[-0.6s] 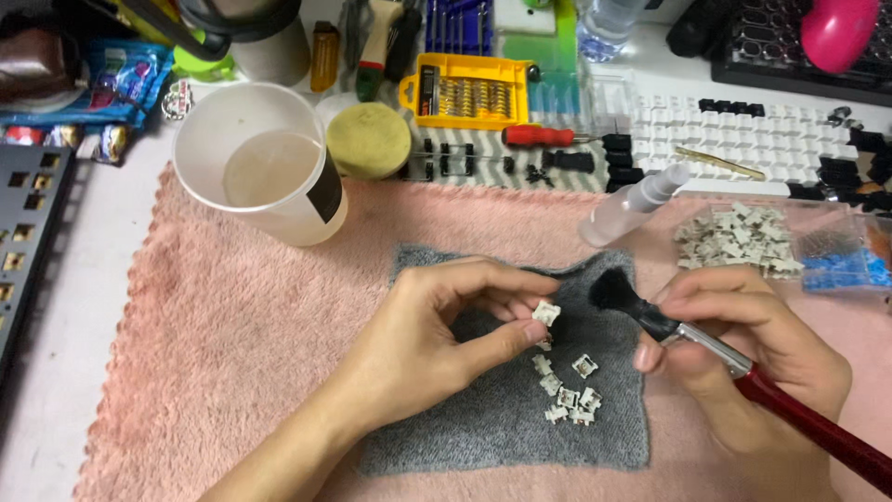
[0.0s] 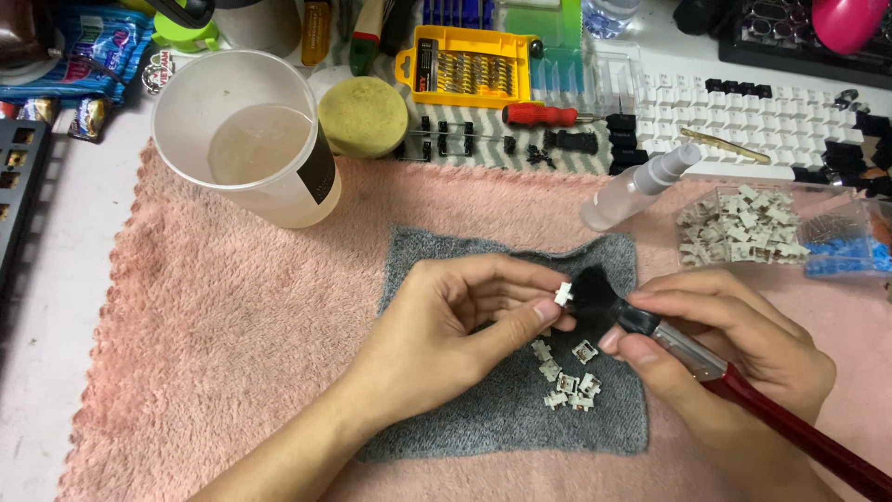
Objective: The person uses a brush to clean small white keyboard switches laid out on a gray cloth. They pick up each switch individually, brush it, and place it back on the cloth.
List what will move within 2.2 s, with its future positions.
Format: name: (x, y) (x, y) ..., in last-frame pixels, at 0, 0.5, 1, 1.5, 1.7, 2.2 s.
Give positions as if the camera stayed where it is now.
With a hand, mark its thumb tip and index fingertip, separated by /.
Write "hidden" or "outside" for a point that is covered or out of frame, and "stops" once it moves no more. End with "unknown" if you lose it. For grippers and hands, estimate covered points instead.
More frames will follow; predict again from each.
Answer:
red-handled brush with black bristles: (725, 375) (738, 375) (722, 378) (715, 392) (728, 355) (708, 376)
small white keyboard switch: (563, 294) (560, 294) (555, 305) (554, 294) (554, 290) (542, 287)
left hand: (555, 316)/(570, 289) (548, 318)/(566, 279) (556, 328)/(567, 297) (554, 330)/(564, 307) (550, 317)/(557, 286) (544, 311)/(548, 281)
right hand: (622, 333)/(633, 295) (624, 325)/(652, 287) (596, 340)/(622, 312) (589, 354)/(610, 321) (611, 313)/(640, 279) (601, 326)/(615, 302)

